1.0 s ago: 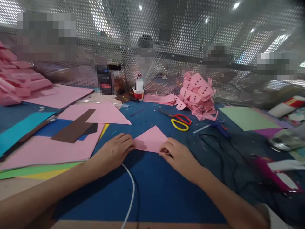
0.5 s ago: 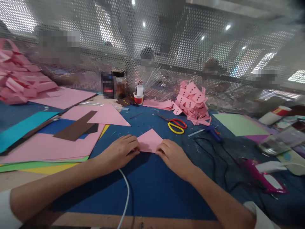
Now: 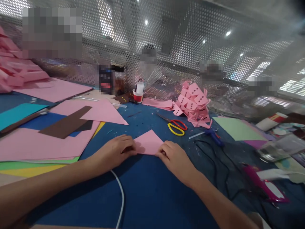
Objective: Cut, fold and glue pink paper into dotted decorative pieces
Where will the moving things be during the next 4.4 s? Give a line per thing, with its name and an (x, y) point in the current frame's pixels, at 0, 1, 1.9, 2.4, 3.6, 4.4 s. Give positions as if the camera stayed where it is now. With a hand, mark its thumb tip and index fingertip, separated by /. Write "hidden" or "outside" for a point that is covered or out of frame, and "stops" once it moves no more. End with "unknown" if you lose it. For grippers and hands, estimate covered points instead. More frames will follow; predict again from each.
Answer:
left hand: (137, 151)/(135, 152) (133, 147)/(129, 148) (129, 147)/(126, 147) (127, 146)/(129, 149) (131, 150)/(133, 152) (131, 146)/(132, 147)
right hand: (158, 153)/(160, 155) (165, 152)/(168, 154) (173, 154)/(171, 154) (176, 155)/(172, 154) (172, 154)/(170, 157) (172, 152)/(171, 154)

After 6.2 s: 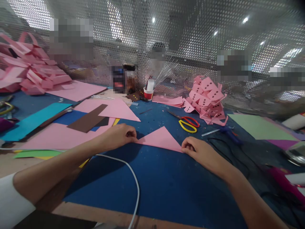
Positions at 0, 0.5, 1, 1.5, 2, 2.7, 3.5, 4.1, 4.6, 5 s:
left hand: (137, 138)/(135, 140) (134, 138)/(135, 139) (137, 142)/(141, 144) (140, 141)/(141, 143) (142, 140)/(141, 142) (142, 137)/(141, 140) (142, 138)/(144, 141) (144, 141)/(143, 142) (145, 141)/(147, 141) (147, 140)/(148, 141)
right hand: (185, 148)/(184, 151) (185, 149)/(184, 151) (186, 150)/(181, 151) (182, 150)/(181, 152) (183, 148)/(182, 152) (182, 145)/(183, 148) (183, 146)/(183, 147) (179, 145)/(178, 147) (175, 145)/(174, 145) (173, 145)/(173, 146)

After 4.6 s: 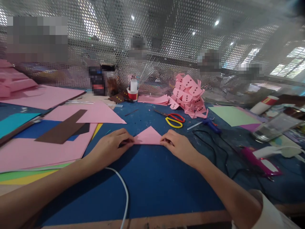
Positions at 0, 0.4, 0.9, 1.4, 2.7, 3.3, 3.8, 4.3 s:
left hand: (132, 143)/(134, 142) (134, 142)/(136, 142) (137, 143)/(137, 144) (137, 145)/(135, 146) (139, 146)/(137, 146) (142, 145)/(141, 146) (142, 148)/(143, 148) (143, 148)/(143, 148)
right hand: (163, 142)/(162, 142) (160, 143)/(162, 144) (160, 145)/(161, 145) (159, 146)/(162, 148) (157, 147)/(160, 148) (158, 146)/(160, 148) (155, 149)/(156, 149) (155, 149)/(157, 150)

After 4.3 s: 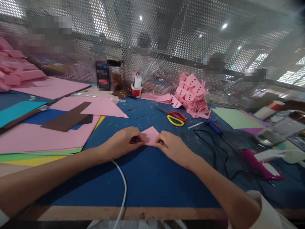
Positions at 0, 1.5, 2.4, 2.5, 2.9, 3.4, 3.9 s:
left hand: (143, 142)/(143, 142) (146, 142)/(143, 142) (142, 147)/(146, 146) (143, 149)/(147, 146) (144, 151)/(145, 148) (144, 151)/(147, 148) (144, 151)/(151, 146)
right hand: (154, 144)/(157, 145) (153, 143)/(158, 144) (154, 143)/(159, 143) (153, 143)/(159, 144) (156, 143)/(160, 143) (159, 144)/(161, 144) (162, 144)/(163, 145)

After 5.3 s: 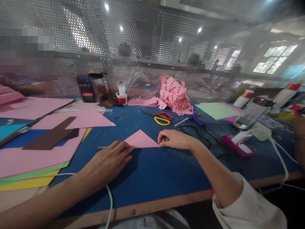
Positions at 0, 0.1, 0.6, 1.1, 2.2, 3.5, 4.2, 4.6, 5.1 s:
pink paper triangle with rolled edge: (140, 140) (140, 140) (140, 141) (139, 141) (136, 142) (136, 138) (133, 124) (136, 123) (140, 129)
left hand: (130, 157)/(135, 150) (129, 156)/(135, 149) (124, 157)/(128, 150) (116, 158)/(120, 151) (101, 157)/(104, 153) (119, 139)/(120, 143) (146, 132)/(148, 134) (138, 132)/(141, 132) (136, 133)/(135, 136)
right hand: (162, 145)/(160, 144) (162, 145)/(160, 144) (162, 145)/(160, 144) (162, 145)/(160, 145) (161, 145)/(161, 145) (148, 142)/(148, 143) (150, 133)/(150, 136) (149, 129)/(151, 124) (154, 124)/(154, 128)

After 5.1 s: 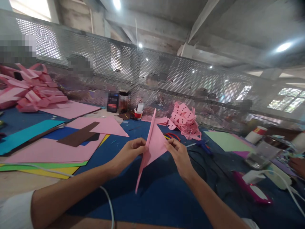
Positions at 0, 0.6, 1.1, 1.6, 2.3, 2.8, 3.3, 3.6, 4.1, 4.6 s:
pink paper triangle with rolled edge: (153, 145) (157, 159) (158, 159) (158, 158) (157, 156) (146, 158) (146, 158) (146, 158) (142, 157) (139, 158)
blue hot glue gun: (204, 147) (204, 147) (204, 147) (204, 147) (204, 147) (204, 147) (201, 143) (210, 140) (160, 134) (152, 150)
left hand: (149, 148)/(147, 150) (153, 153)/(152, 159) (154, 156)/(152, 159) (153, 155)/(152, 156) (150, 152)/(148, 150) (140, 155)/(139, 153) (139, 153)/(138, 153) (138, 154)/(138, 153) (129, 155)/(134, 154) (131, 153)/(132, 153)
right hand: (165, 143)/(165, 147) (163, 144)/(164, 149) (163, 144)/(166, 150) (164, 143)/(167, 149) (168, 140)/(168, 150) (199, 139)/(202, 137) (202, 145)/(206, 143) (207, 141)/(211, 139) (162, 142)/(162, 143) (154, 161)/(154, 160)

